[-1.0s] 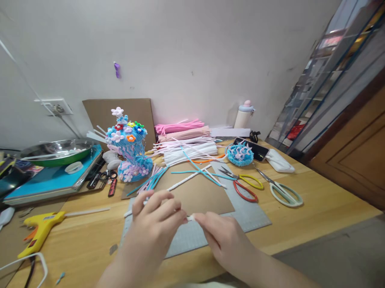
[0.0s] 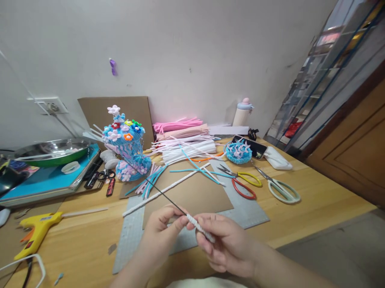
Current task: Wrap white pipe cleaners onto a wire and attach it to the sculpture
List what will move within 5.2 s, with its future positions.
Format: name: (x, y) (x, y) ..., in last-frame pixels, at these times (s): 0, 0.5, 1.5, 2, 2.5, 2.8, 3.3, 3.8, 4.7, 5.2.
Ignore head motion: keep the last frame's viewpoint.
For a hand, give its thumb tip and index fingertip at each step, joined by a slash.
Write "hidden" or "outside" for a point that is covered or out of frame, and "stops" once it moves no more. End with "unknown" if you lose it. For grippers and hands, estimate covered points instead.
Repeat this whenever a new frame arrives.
thin dark wire: (164, 194) (172, 183) (132, 214) (167, 189) (156, 204) (123, 229) (124, 224) (155, 199) (138, 213) (156, 199)
white pipe cleaner: (197, 226) (193, 213) (185, 216) (196, 209) (193, 217) (185, 225) (186, 223) (191, 219) (193, 229) (197, 219)
left hand: (189, 216)/(190, 222) (185, 214)/(189, 218) (182, 202)/(181, 213) (172, 219)/(189, 212) (178, 225)/(190, 220) (185, 207)/(181, 214) (193, 205)/(186, 214) (183, 219)/(186, 217) (186, 224)/(190, 232) (174, 218)/(188, 212)
right hand: (197, 219)/(192, 228) (193, 216)/(191, 226) (205, 229)/(186, 218) (200, 206)/(192, 208) (196, 218)/(188, 218) (206, 234)/(187, 229) (208, 237)/(185, 225) (197, 222)/(197, 227) (203, 235)/(204, 248) (199, 219)/(201, 224)

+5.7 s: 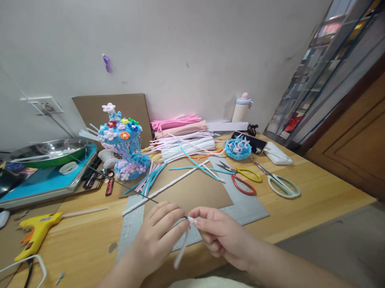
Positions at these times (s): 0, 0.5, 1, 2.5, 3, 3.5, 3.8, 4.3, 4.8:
thin dark wire: (155, 201) (136, 205) (167, 229) (165, 195) (162, 236) (167, 197) (165, 187) (170, 232) (161, 186)
white pipe cleaner: (189, 223) (182, 216) (183, 225) (195, 214) (180, 239) (194, 214) (194, 210) (180, 234) (194, 212)
left hand: (179, 228)/(190, 225) (178, 213)/(180, 219) (168, 204)/(168, 210) (180, 223)/(185, 221) (178, 219)/(178, 231) (167, 217)/(172, 213) (178, 221)/(187, 220) (177, 213)/(177, 219) (180, 214)/(185, 209)
right hand: (191, 219)/(193, 222) (196, 227)/(187, 231) (196, 236)/(187, 238) (201, 217)/(199, 218) (202, 252)/(184, 242) (200, 216)/(197, 219) (201, 212)/(198, 215) (200, 246)/(185, 237) (202, 216)/(198, 219)

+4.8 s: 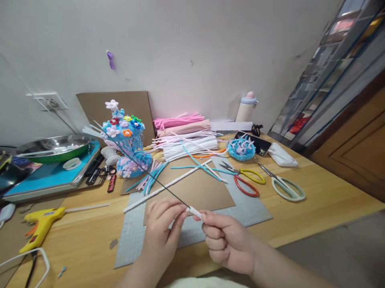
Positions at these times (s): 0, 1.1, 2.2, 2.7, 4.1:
thin dark wire: (162, 185) (142, 201) (192, 201) (182, 213) (179, 211)
white pipe cleaner: (196, 212) (197, 211) (152, 186) (149, 206) (148, 201)
left hand: (181, 214)/(186, 209) (182, 211)/(192, 208) (182, 194)/(180, 196) (170, 208)/(168, 208) (174, 208)/(173, 209)
right hand: (203, 217)/(200, 220) (208, 207)/(201, 213) (200, 207)/(190, 206) (189, 219)/(183, 221) (182, 215)/(180, 219)

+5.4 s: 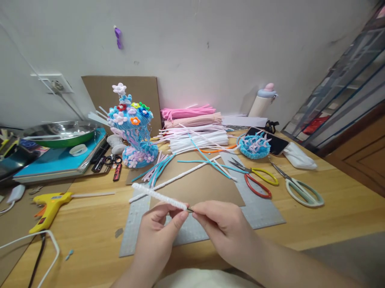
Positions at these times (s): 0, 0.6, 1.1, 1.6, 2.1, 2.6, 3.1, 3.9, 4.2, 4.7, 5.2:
thin dark wire: (190, 210) (188, 211) (187, 212) (189, 210) (181, 211) (165, 199) (157, 188) (148, 195) (145, 195) (141, 199) (146, 202)
white pipe cleaner: (161, 197) (159, 191) (159, 190) (163, 185) (144, 168) (198, 170) (202, 188) (185, 168) (193, 175) (190, 179) (182, 189)
white pipe cleaner: hidden hidden hidden hidden hidden hidden hidden (274, 131) (213, 162) (256, 173) (237, 174)
left hand: (186, 212)/(185, 209) (184, 206)/(183, 204) (187, 206)/(185, 213) (187, 209)/(189, 201) (170, 194)/(172, 191) (189, 183)/(184, 189) (181, 189)/(185, 195) (168, 182)/(171, 185) (169, 185)/(174, 185) (171, 188)/(175, 187) (175, 191)/(179, 198)
right hand: (196, 217)/(190, 223) (187, 214)/(191, 215) (181, 213)/(188, 216) (185, 208)/(192, 211) (180, 208)/(186, 204) (217, 159)/(217, 155) (199, 149)/(199, 145) (225, 125)/(220, 125) (219, 164)/(209, 163) (212, 173)/(205, 172) (195, 188)/(186, 188)

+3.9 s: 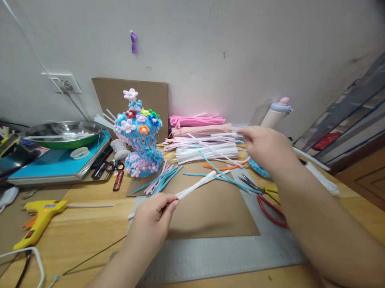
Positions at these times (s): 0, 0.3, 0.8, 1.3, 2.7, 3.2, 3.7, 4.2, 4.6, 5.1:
thin dark wire: (153, 216) (149, 216) (145, 221) (151, 225) (158, 227) (156, 229) (160, 229) (177, 235) (167, 238) (165, 233)
white pipe cleaner: (196, 186) (205, 196) (202, 201) (192, 212) (192, 218) (195, 220) (211, 199) (229, 221) (229, 241) (217, 207)
white pipe cleaner: (304, 154) (236, 189) (291, 210) (263, 205) (248, 208) (249, 208) (196, 215) (197, 225) (201, 234) (253, 245)
left hand: (176, 202)/(180, 204) (178, 206)/(183, 206) (180, 210)/(184, 209) (184, 214)/(187, 222) (189, 219)/(190, 225) (193, 219)/(195, 227) (185, 216)/(186, 222) (187, 233)/(190, 241) (192, 241)/(193, 252) (181, 225)/(184, 233)
right hand: (243, 140)/(236, 139) (243, 193)/(232, 190) (231, 199)/(222, 197) (210, 216)/(199, 213) (197, 218)/(199, 223) (196, 219)/(201, 225) (204, 219)/(204, 226) (200, 226)/(202, 229) (208, 230)/(209, 238) (191, 241)/(188, 252)

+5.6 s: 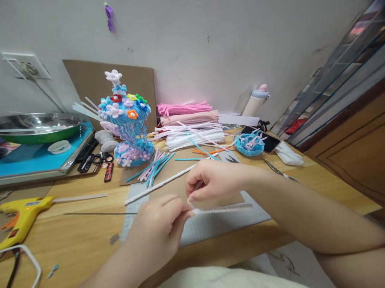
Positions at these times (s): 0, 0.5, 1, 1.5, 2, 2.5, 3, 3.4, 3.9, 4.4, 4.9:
thin dark wire: (165, 213) (157, 205) (179, 215) (158, 211) (178, 218) (159, 213) (167, 210) (184, 225) (158, 209) (172, 208) (161, 218)
white pipe cleaner: (223, 209) (205, 178) (227, 206) (211, 187) (228, 214) (194, 205) (214, 185) (238, 233) (212, 187) (219, 190) (194, 212)
white pipe cleaner: (191, 204) (244, 204) (191, 210) (244, 187) (193, 211) (191, 204) (187, 205) (191, 213) (185, 209) (189, 203) (192, 212)
left hand: (186, 210)/(187, 218) (175, 195)/(176, 203) (189, 210)/(182, 225) (179, 200)/(179, 210) (189, 215)/(185, 228) (185, 207)/(185, 217) (179, 200)/(182, 210) (186, 219)/(191, 231) (177, 200)/(179, 208) (178, 202)/(178, 215) (185, 214)/(186, 227)
right hand: (194, 200)/(195, 204) (194, 207)/(187, 214) (189, 217)/(192, 215) (195, 210)/(194, 219) (192, 213)/(195, 212) (195, 203)/(198, 209) (192, 211)/(187, 218) (190, 207)/(192, 208) (198, 225)/(196, 233) (194, 207)/(187, 213) (198, 211)/(200, 219)

